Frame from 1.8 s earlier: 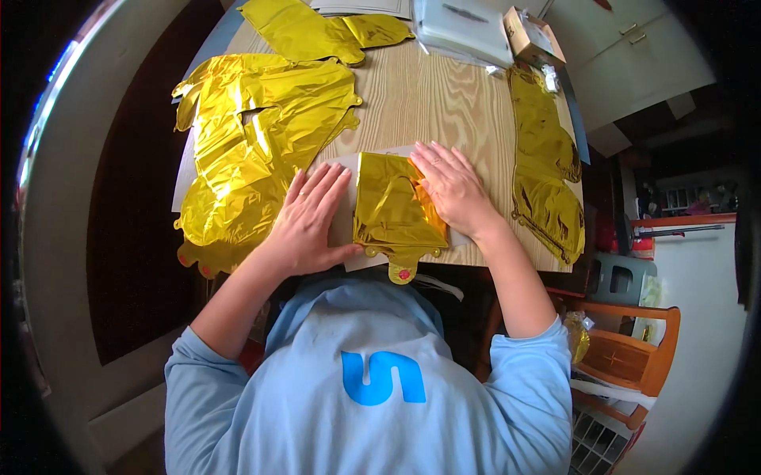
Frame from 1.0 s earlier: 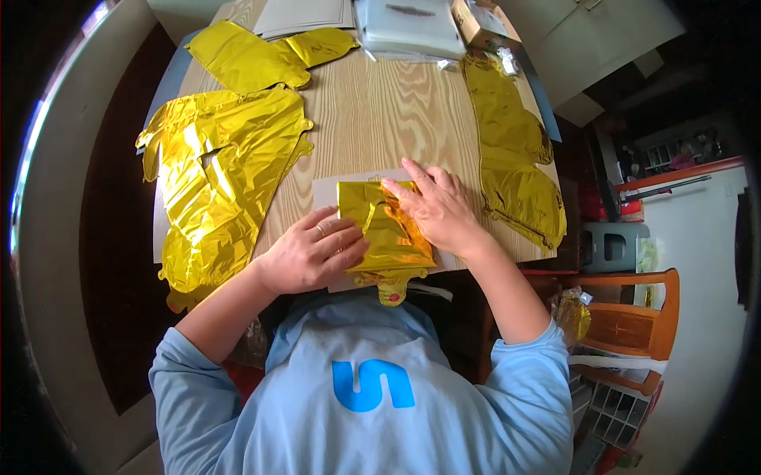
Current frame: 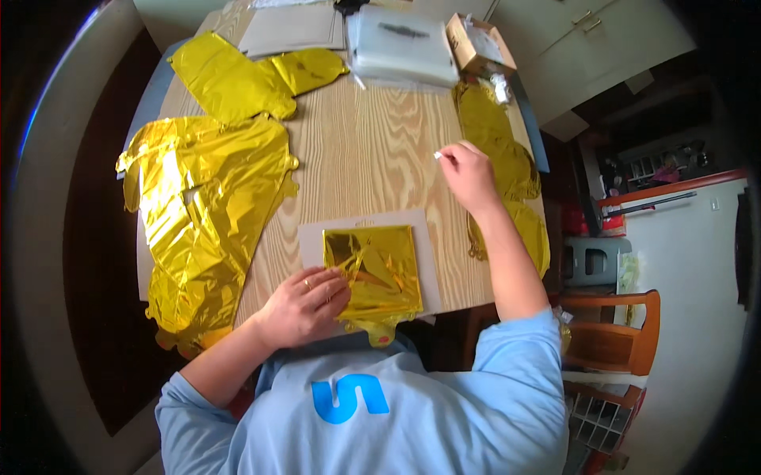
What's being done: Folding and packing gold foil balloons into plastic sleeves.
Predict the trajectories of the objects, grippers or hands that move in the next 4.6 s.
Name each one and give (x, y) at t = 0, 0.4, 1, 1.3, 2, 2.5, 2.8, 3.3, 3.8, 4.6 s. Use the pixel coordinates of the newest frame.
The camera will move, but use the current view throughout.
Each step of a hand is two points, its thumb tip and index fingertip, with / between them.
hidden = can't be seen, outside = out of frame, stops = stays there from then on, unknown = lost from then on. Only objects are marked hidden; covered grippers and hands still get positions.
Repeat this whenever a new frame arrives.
small white packet: (438, 156) (407, 347) hidden hidden hidden hidden hidden hidden hidden hidden
left hand: (335, 313)/(348, 290) (322, 282)/(337, 266) (331, 274)/(340, 262) (334, 268)/(343, 255) (351, 314)/(342, 248) (361, 307)/(341, 237) (326, 288)/(306, 221) (362, 300)/(345, 240) (362, 308)/(336, 243) (351, 301)/(343, 251)
right hand: (442, 156)/(441, 156) (417, 329)/(415, 322) (405, 316)/(402, 307) (394, 257)/(408, 242) (382, 266)/(396, 223) (371, 267)/(399, 222) (426, 261)/(440, 213) (350, 273)/(372, 223) (400, 148)/(408, 125) (420, 38)/(426, 43)

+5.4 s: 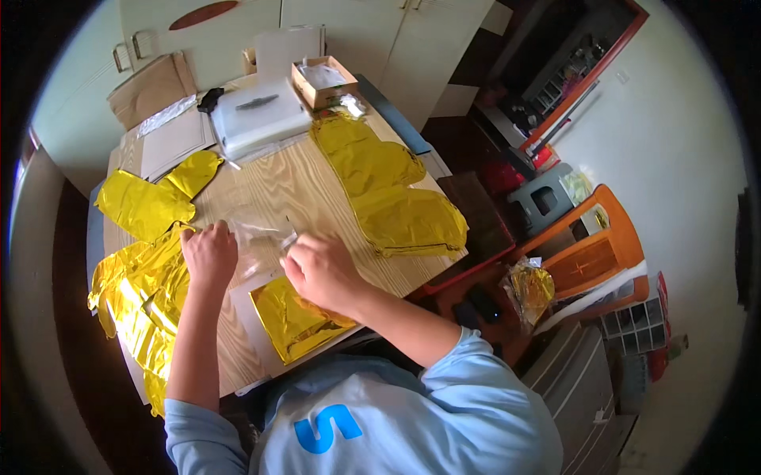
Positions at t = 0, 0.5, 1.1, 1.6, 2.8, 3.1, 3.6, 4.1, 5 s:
folded gold foil balloon: (300, 316) (300, 316) (341, 334) (329, 326) (315, 326) (306, 332) (297, 365) (313, 395) (305, 375)
cardboard backing card: (296, 315) (296, 315) (340, 331) (327, 325) (312, 322) (297, 329) (298, 356) (314, 388) (304, 369)
clear plastic sleeve with warning text: (257, 239) (252, 237) (257, 261) (260, 270) (262, 282) (275, 306) (282, 333) (306, 365) (301, 358)
left hand: (227, 235)/(223, 236) (239, 259)/(233, 256) (250, 288)/(249, 284) (274, 296)/(265, 290) (294, 323)/(292, 312) (292, 350)/(285, 330) (269, 379)/(275, 359) (264, 383)/(266, 362) (313, 430)/(256, 380)
right hand: (284, 261)/(290, 254) (353, 307)/(354, 299) (365, 348)/(358, 344) (355, 339)/(349, 338) (330, 346)/(321, 343) (326, 354)/(314, 347) (337, 392)/(322, 382) (355, 336)/(339, 332) (359, 364)/(345, 342)

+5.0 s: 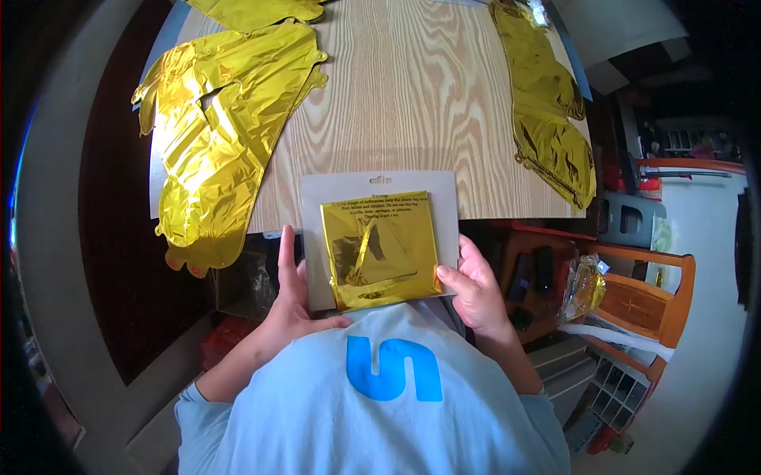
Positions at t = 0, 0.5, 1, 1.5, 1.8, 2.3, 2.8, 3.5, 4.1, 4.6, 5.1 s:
folded gold foil balloon: (380, 249) (385, 238) (385, 263) (388, 268) (382, 225) (387, 191) (375, 174) (385, 166) (384, 161) stops
cardboard backing card: (379, 241) (379, 239) (372, 256) (381, 259) (377, 230) (383, 196) (370, 177) (379, 167) (380, 160) stops
clear plastic sleeve with warning text: (379, 226) (379, 226) (372, 243) (381, 257) (377, 229) (383, 196) (370, 178) (379, 169) (380, 162) stops
left hand: (348, 318)/(310, 229) (342, 311)/(298, 224) (314, 250)/(322, 221) (317, 290)/(303, 241) (345, 307)/(293, 219) (347, 264)/(314, 203) (375, 251)/(374, 184) (366, 229)/(369, 166) (352, 218)/(354, 211) stops
right hand: (440, 266)/(435, 233) (431, 274)/(433, 229) (448, 232)/(432, 239) (450, 281)/(436, 276) (444, 282)/(450, 228) (439, 256)/(431, 248) (401, 236)/(386, 238) (408, 247)/(405, 253) (361, 251)/(369, 203) (362, 251)/(358, 207) (366, 249)/(361, 210)

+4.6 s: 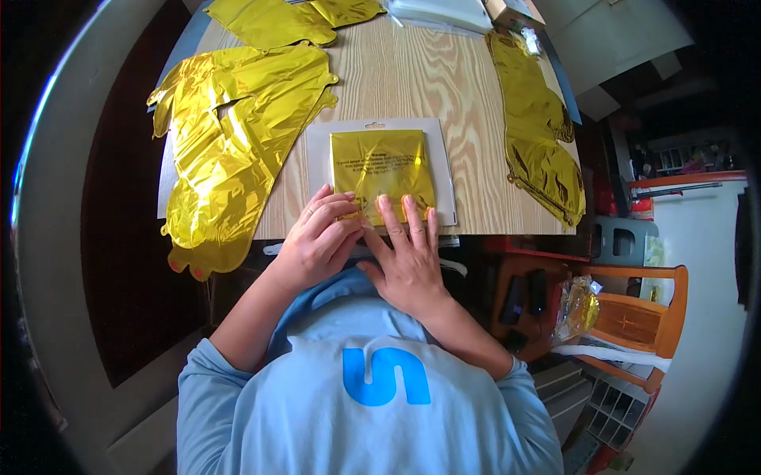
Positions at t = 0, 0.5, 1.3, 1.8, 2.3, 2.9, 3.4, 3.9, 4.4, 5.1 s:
thin translucent straw: (397, 21) (397, 21) (397, 21) (394, 23) (448, 121) (429, 243) (429, 223) (429, 218) hidden hidden
left hand: (356, 233)/(361, 222) (355, 232)/(360, 224) (371, 242)/(385, 206) (375, 242)/(387, 202) (374, 240)/(380, 214) (369, 223)/(374, 215) (369, 229)/(372, 219) (376, 234)/(385, 219) (389, 229)/(409, 213) (410, 254)/(419, 239)
right hand: (362, 264)/(360, 221) (366, 262)/(363, 224) (439, 241)/(440, 226) (396, 27)/(406, 29) (451, 118)/(457, 118) (441, 236)/(449, 241) (441, 228)/(439, 198) (444, 229)/(448, 210) (456, 237)/(464, 235) (422, 254)/(435, 247)

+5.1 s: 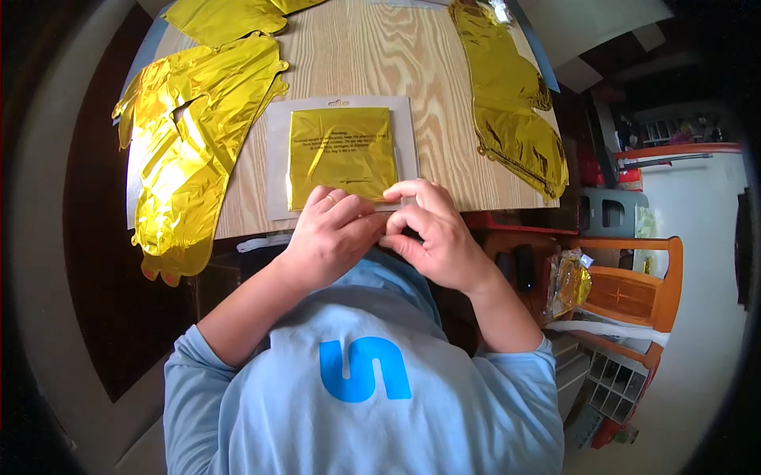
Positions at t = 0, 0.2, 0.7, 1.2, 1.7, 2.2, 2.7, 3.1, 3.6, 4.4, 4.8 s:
folded gold foil balloon: (342, 158) (335, 156) (334, 159) (337, 159) (340, 162) (337, 167) (339, 162) (346, 172) (397, 146) (436, 64) (553, 224)
cardboard backing card: (341, 156) (334, 155) (331, 159) (334, 159) (339, 161) (336, 165) (339, 160) (345, 170) (394, 138) (436, 54) (552, 215)
clear plastic sleeve with warning text: (341, 158) (334, 157) (332, 161) (334, 161) (339, 163) (336, 166) (339, 160) (345, 170) (394, 138) (437, 54) (552, 215)
thin adhesive liner strip: (383, 232) (332, 234) (196, 306) (198, 305) hidden hidden hidden hidden hidden hidden hidden
left hand: (373, 240)/(381, 223) (311, 248)/(314, 239) (217, 317)/(213, 318) (220, 305)/(216, 305) (249, 309)/(240, 301) (290, 235)/(287, 218) (266, 213)/(266, 186) (306, 229)/(325, 198) (309, 208)/(285, 133) (347, 62)/(361, 59) (387, 173)/(404, 144)
right hand: (385, 239)/(398, 231) (393, 242)/(406, 227) (398, 246)/(409, 230) (401, 245)/(410, 233) (406, 251)/(403, 220) (397, 230)/(393, 212) (395, 201)/(404, 179) (427, 219)/(450, 193) (507, 122)/(491, 103) (528, 4)/(524, 4) (573, 178)/(574, 172)

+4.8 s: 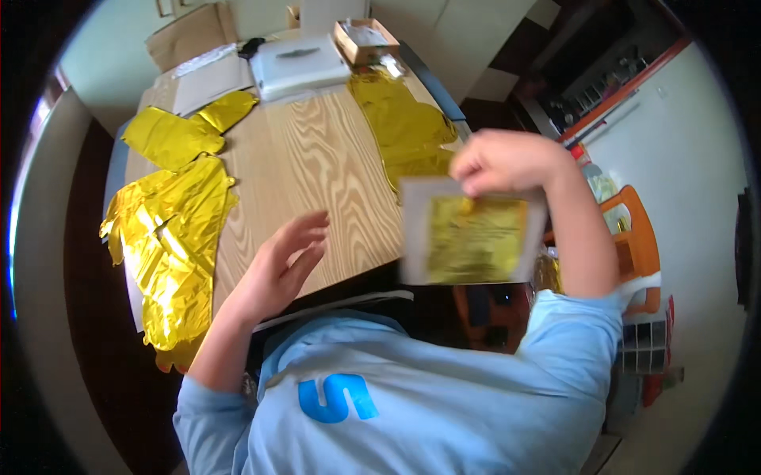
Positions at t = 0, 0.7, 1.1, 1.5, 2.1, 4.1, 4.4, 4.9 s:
left hand: (321, 249)/(328, 224) (180, 422)/outside outside/(551, 332) (460, 467)/(562, 452) (274, 388)/(304, 331) (192, 362)/(193, 347) (189, 352)/(179, 350) (180, 333)/(179, 329)
right hand: (473, 195)/(474, 189) (466, 214)/(466, 212) (443, 263)/(446, 254) (473, 310)/(487, 309) (467, 309)/(493, 296) (222, 265)/(214, 251) (217, 259)/(213, 245) (188, 326)/(171, 311)

